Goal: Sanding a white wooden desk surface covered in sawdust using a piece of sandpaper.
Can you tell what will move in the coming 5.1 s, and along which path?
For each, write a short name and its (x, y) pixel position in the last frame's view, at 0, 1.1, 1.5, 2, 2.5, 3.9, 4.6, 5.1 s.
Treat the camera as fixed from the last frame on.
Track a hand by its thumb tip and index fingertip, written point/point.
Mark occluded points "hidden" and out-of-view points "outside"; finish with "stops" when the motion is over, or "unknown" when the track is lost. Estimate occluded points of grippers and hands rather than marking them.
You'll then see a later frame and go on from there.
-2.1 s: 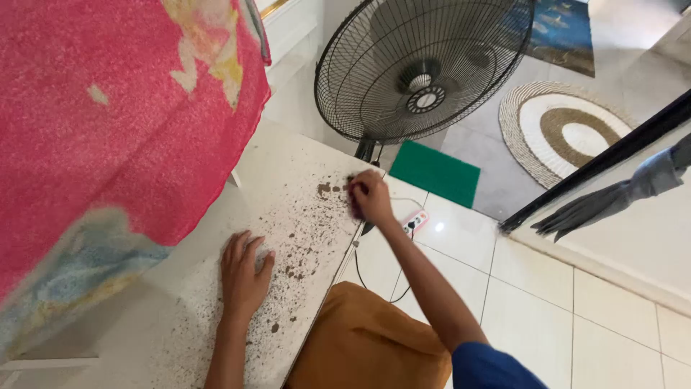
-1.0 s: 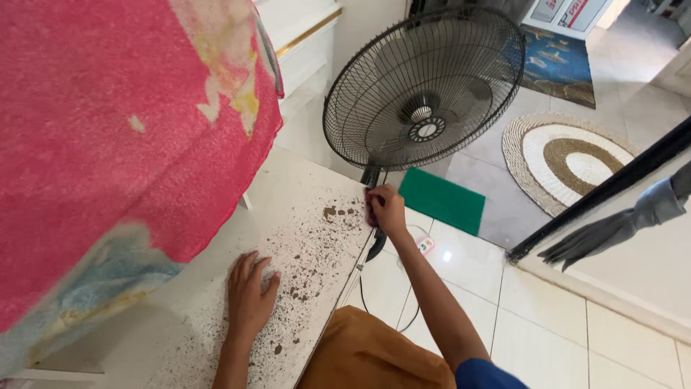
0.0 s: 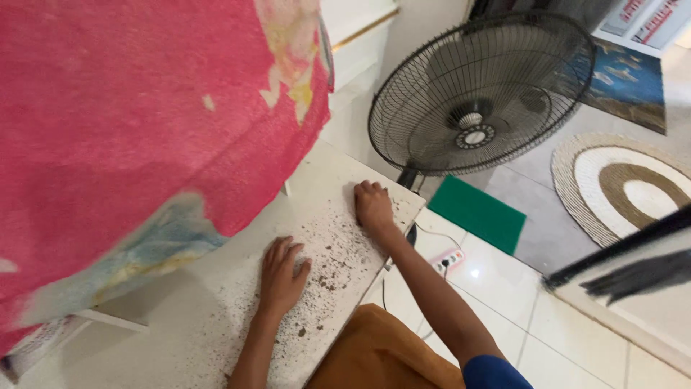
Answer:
dark maroon sandpaper piece: (357, 205) (255, 269) (225, 269) (226, 291) (285, 213) (287, 212) (211, 317) (252, 253)
left hand: (307, 262)/(300, 246) (223, 329)/(218, 312) (168, 333)/(167, 329) (184, 328)/(168, 320) (188, 330)/(172, 322) (190, 333)/(175, 324) stops
right hand: (360, 195)/(356, 193) (249, 262)/(241, 252) (213, 260)/(209, 250) (218, 285)/(213, 279) (279, 200)/(279, 192) (280, 201)/(277, 194) (203, 309)/(195, 299) (248, 245)/(237, 239)

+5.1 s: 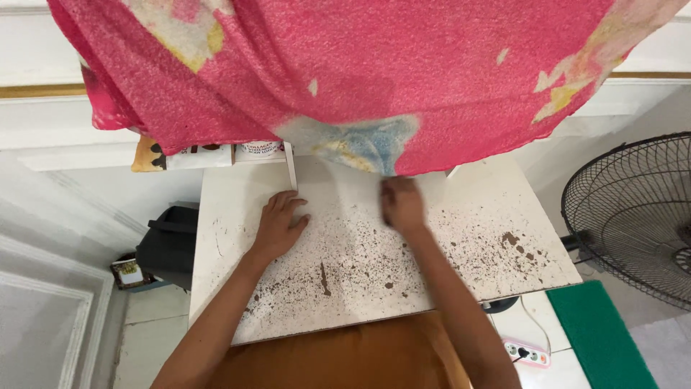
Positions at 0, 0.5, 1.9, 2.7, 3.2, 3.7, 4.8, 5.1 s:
dark maroon sandpaper piece: (385, 203) (434, 214) (453, 217) (364, 213) (461, 214) (349, 230) (403, 231) (410, 212)
right hand: (388, 194)/(384, 184) (438, 200)/(441, 197) (459, 203)/(462, 200) (363, 204)/(363, 197) (467, 199)/(470, 196) (349, 219)/(350, 209) (404, 221)/(406, 213) (414, 199)/(417, 196)

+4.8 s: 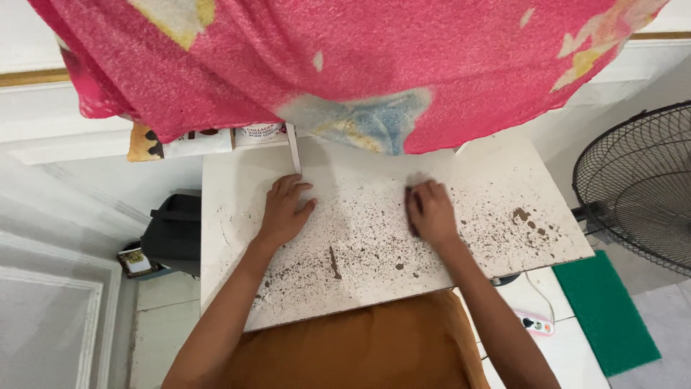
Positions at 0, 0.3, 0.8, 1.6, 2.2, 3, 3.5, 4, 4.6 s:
dark maroon sandpaper piece: (411, 211) (418, 191) (449, 233) (458, 249) (494, 254) (523, 253) (530, 250) (501, 261) (530, 248)
left hand: (314, 203)/(309, 188) (314, 204)/(309, 187) (312, 206)/(310, 187) (429, 247)/(436, 226) stops
right hand: (412, 200)/(414, 193) (423, 178)/(425, 175) (453, 223)/(457, 217) (466, 237)/(472, 232) (502, 245)/(510, 240) (533, 242)/(539, 242) (540, 240)/(543, 241) (511, 252)/(515, 252) (543, 239)/(547, 240)

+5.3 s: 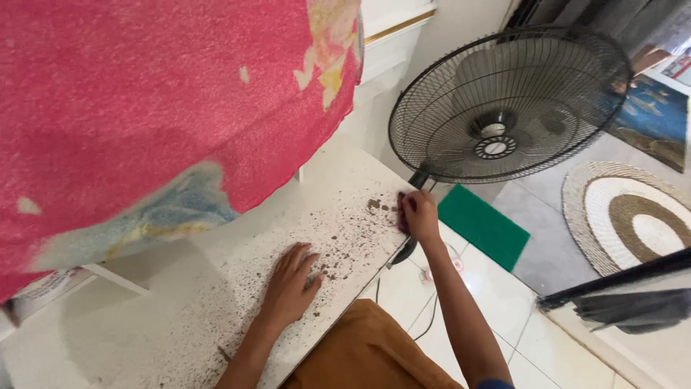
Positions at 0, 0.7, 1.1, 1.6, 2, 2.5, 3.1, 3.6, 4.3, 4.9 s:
dark maroon sandpaper piece: (403, 213) (385, 233) (402, 210) (374, 251) (401, 208) (398, 217) (382, 224) (363, 187) (303, 196) (298, 199)
right hand: (405, 200)/(407, 200) (387, 222)/(388, 219) (405, 199)/(406, 198) (375, 239)/(378, 236) (403, 197)/(407, 195) (400, 205)/(404, 204) (381, 213)/(383, 211) (364, 173)/(367, 171) (302, 183)/(303, 180) (298, 187)/(298, 186)

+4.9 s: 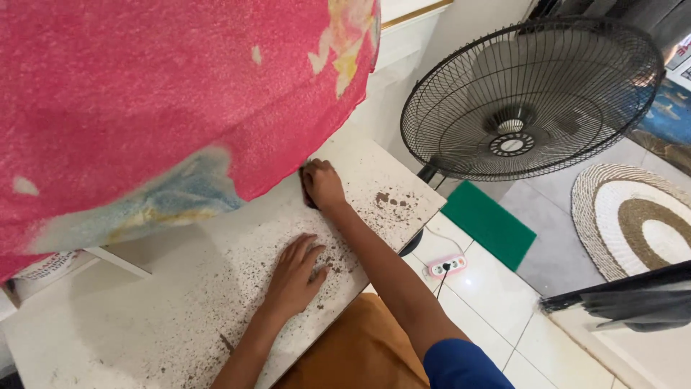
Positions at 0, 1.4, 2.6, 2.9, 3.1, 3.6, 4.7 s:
dark maroon sandpaper piece: (306, 187) (321, 209) (355, 208) (354, 207) (347, 226) (377, 203) (391, 207)
right hand: (306, 175)/(306, 174) (322, 194)/(324, 193) (355, 195)/(359, 190) (355, 195)/(359, 191) (347, 213)/(352, 207) (378, 192)/(381, 188) (393, 194)/(398, 191)

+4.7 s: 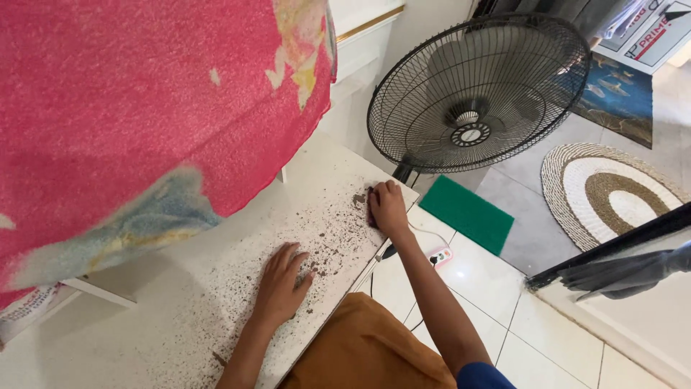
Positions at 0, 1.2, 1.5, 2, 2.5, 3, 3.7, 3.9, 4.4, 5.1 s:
dark maroon sandpaper piece: (371, 207) (359, 238) (359, 233) (369, 214) (365, 227) (370, 215) (377, 200) (375, 207) (363, 229) (374, 206)
right hand: (372, 195)/(376, 191) (360, 227)/(362, 223) (359, 219)/(362, 216) (371, 201)/(374, 199) (366, 216)/(369, 213) (371, 204)/(374, 202) (378, 186)/(383, 186) (377, 195)/(380, 194) (363, 214)/(366, 207) (374, 192)/(380, 191)

